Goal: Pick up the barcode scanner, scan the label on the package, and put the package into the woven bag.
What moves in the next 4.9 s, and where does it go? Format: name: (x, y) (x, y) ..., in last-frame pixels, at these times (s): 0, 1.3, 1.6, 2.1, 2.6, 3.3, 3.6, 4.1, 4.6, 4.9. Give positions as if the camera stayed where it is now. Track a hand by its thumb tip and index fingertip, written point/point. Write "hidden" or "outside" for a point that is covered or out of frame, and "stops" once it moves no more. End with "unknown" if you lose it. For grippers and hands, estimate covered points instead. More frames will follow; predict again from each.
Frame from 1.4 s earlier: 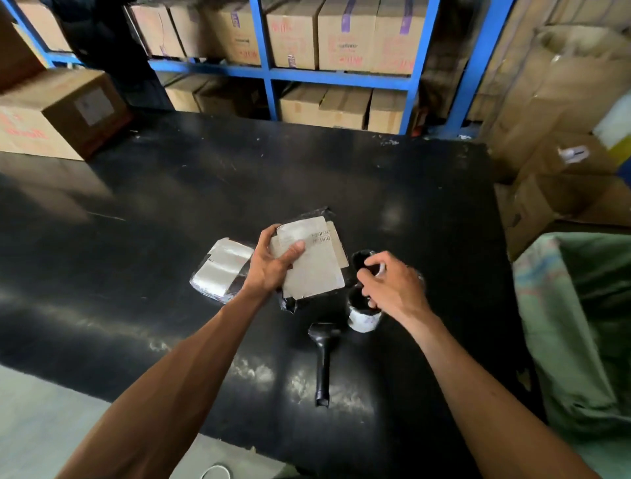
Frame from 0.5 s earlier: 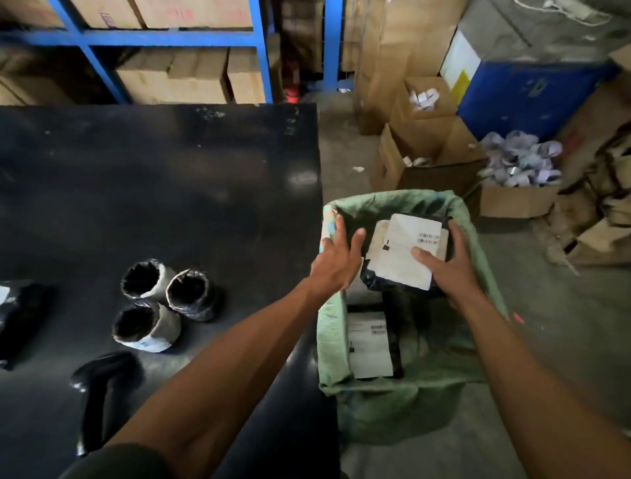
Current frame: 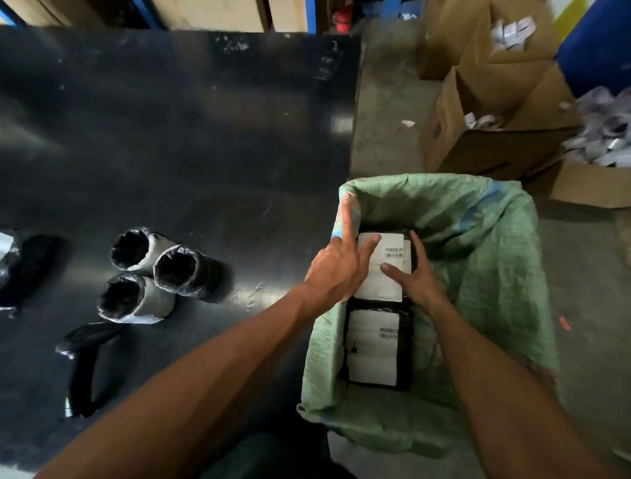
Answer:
black package with white label: (15, 269) (15, 269) (15, 269) (29, 257) (44, 264) outside outside outside outside outside
black barcode scanner: (83, 360) (83, 360) (83, 360) (81, 361) (86, 349) outside outside (50, 348) (75, 362) (78, 353)
left hand: (374, 236)/(343, 197) (94, 260)/(78, 227) outside outside outside outside outside outside outside outside
right hand: (381, 268)/(409, 234) (175, 245)/(203, 210) (5, 337)/(38, 292) (27, 372)/(95, 313) (54, 350)/(79, 316) outside outside (17, 346)/(43, 312) (41, 366)/(84, 332) outside/(23, 259)

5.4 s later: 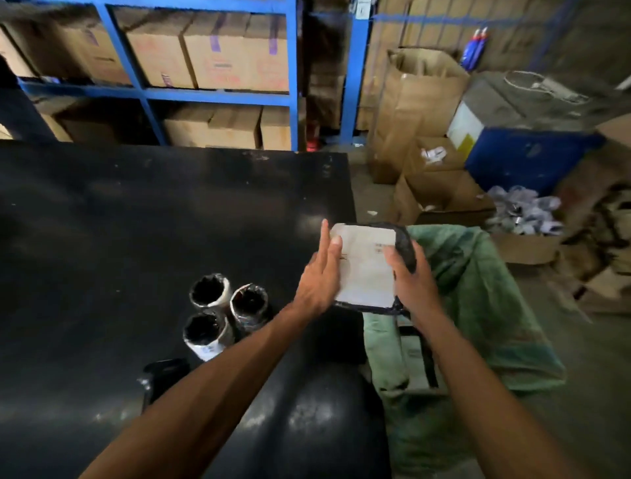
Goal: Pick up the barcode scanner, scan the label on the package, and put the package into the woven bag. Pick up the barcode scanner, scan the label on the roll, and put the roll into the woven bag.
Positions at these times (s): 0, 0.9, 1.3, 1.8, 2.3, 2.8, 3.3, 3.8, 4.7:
black package with white label: (370, 268) (412, 362) (415, 358) (412, 359) (418, 357) stops
black barcode scanner: (158, 380) (158, 380) (158, 380) (158, 380) (158, 380) (158, 380) (160, 397) (164, 335) (97, 312)
black wrapped roll with white label: (208, 335) (208, 335) (208, 335) (208, 335) (208, 335) (208, 335) (208, 326) (123, 278) (98, 288)
left hand: (336, 237)/(327, 219) (408, 271)/(384, 253) (407, 271)/(384, 251) (407, 271)/(383, 251) (295, 266)/(289, 248) (193, 347)/(235, 313) (182, 344)/(209, 298) (113, 301)/(107, 263) (91, 314)/(81, 276)
right hand: (388, 247)/(399, 235) (418, 343)/(442, 340) (392, 373)/(387, 324) (385, 371)/(381, 326) (387, 280)/(392, 265) (179, 407)/(188, 360) (139, 399)/(170, 359) (157, 317)/(160, 302) (65, 291)/(89, 276)

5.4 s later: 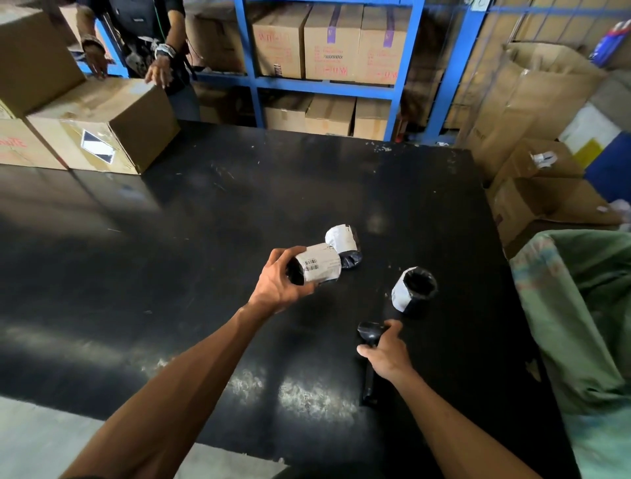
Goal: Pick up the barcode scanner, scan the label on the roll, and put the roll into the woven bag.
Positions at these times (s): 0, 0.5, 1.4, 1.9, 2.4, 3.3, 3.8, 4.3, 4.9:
black barcode scanner: (370, 354) (375, 351) (375, 351) (375, 351) (375, 351) (375, 351) (375, 351) (375, 356) (425, 324)
black wrapped roll with white label: (314, 265) (375, 263) outside (574, 310) (564, 309) (583, 313) stops
black wrapped roll with white label: (414, 290) (414, 290) (414, 290) (414, 290) (414, 290) (414, 290) (414, 290) (414, 290) (390, 260)
left hand: (314, 287)/(305, 252) (381, 286)/(364, 250) (605, 270)/(564, 244) (582, 257)/(543, 239) (577, 259)/(542, 240) (537, 275)/(512, 259) (420, 273)/(411, 243) (390, 284)/(453, 285) (394, 261)/(398, 232)
right hand: (360, 349)/(382, 330) (394, 286)/(407, 285) outside (570, 313)/(586, 304) (559, 315)/(574, 306) (613, 287)/(623, 283) (474, 295)/(473, 282) (364, 355)/(387, 327) (418, 321)/(418, 298)

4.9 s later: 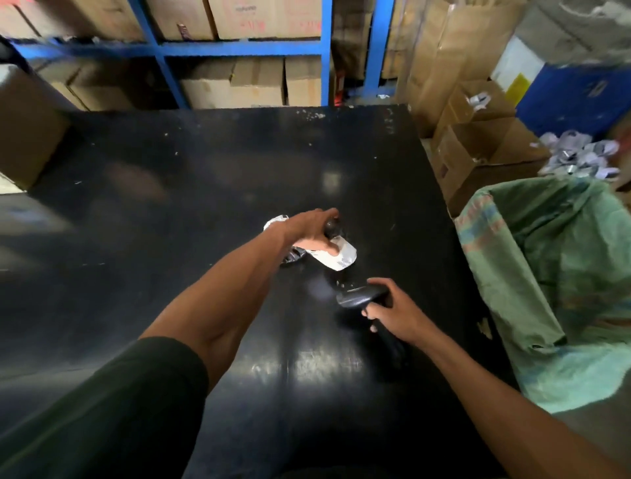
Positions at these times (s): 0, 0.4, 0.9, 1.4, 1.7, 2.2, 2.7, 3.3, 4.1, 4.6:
black barcode scanner: (377, 312) (392, 275) (383, 261) (381, 262) (376, 277) (332, 327) stops
black wrapped roll with white label: (333, 249) (314, 254) (315, 252) (314, 258) (305, 264) (282, 293) (352, 262) (582, 238) (520, 283) (523, 280)
left hand: (336, 251)/(337, 217) (317, 254)/(320, 238) (323, 264)/(311, 235) (320, 273)/(310, 242) (315, 279)/(301, 249) (294, 309)/(276, 276) (371, 285)/(334, 251) (540, 249)/(501, 218) (516, 218)/(488, 190) (515, 219)/(488, 190)
right hand: (368, 313)/(366, 287) (386, 274)/(386, 247) (371, 233)/(370, 230) (366, 247)/(373, 233) (361, 278)/(369, 252) (320, 321)/(337, 300) (367, 270)/(374, 264) (580, 250)/(605, 237) (520, 299)/(533, 286) (524, 288)/(536, 280)

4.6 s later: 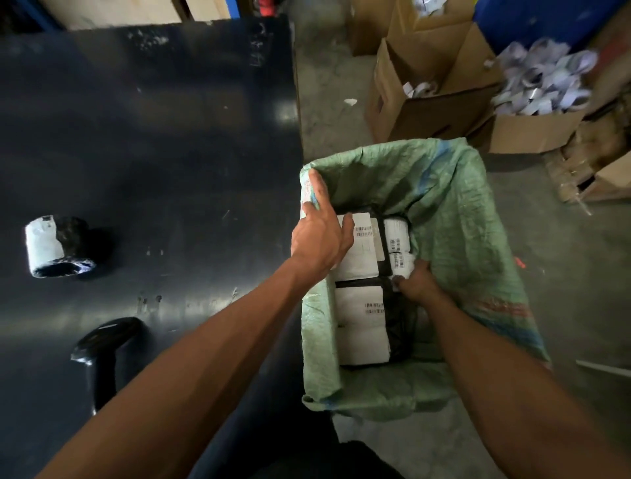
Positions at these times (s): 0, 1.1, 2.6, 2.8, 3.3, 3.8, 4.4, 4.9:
black barcode scanner: (102, 358) (102, 358) (66, 298) (55, 294) (54, 304) outside outside (114, 355)
black wrapped roll with white label: (59, 247) (47, 247) (47, 273) (52, 274) (52, 291) outside outside outside
left hand: (346, 213)/(307, 173) (43, 294)/(31, 257) (15, 299)/(9, 239) (24, 304)/(25, 257) (21, 306)/(21, 249) (3, 269)/outside outside outside
right hand: (392, 280)/(414, 267) (95, 306)/(141, 260) (18, 310)/(25, 267) (2, 304)/(15, 259) outside/(11, 267) outside outside (68, 365)/(106, 323)

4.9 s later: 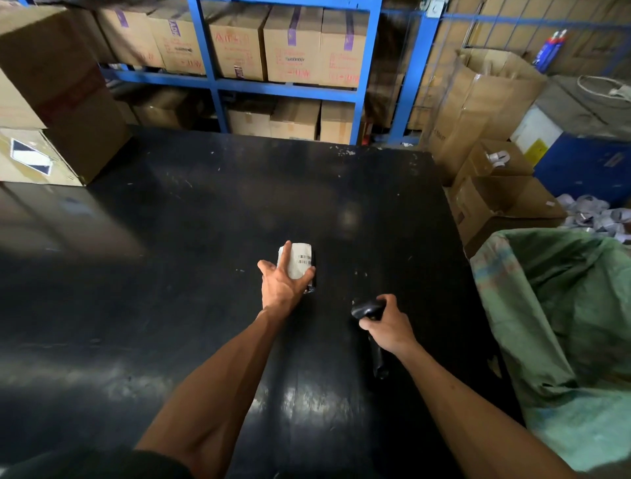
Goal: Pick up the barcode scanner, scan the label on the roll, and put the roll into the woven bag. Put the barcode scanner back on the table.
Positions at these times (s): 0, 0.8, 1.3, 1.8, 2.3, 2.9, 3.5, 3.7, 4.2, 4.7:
black barcode scanner: (373, 328) (366, 347) (366, 347) (366, 347) (366, 347) (366, 347) (366, 347) (366, 347) (366, 347) (366, 356)
black wrapped roll with white label: (297, 264) (361, 272) (552, 258) (594, 324) (555, 367) (560, 370) (606, 374) hidden hidden hidden
left hand: (314, 268)/(289, 243) (369, 277)/(339, 247) (525, 294)/(494, 239) (554, 277)/(519, 246) (529, 268)/(504, 239) (532, 273)/(506, 241) (479, 284)/(445, 262) (431, 299)/(405, 275) (327, 373)/(300, 351) (327, 380)/(298, 356)
right hand: (360, 322)/(376, 302) (386, 279)/(399, 271) (520, 263)/(527, 246) (575, 328)/(587, 320) (542, 370)/(551, 362) (546, 364)/(551, 357) (561, 290)/(563, 280) (523, 282)/(523, 269) (387, 348)/(395, 326) (365, 370)/(386, 335)

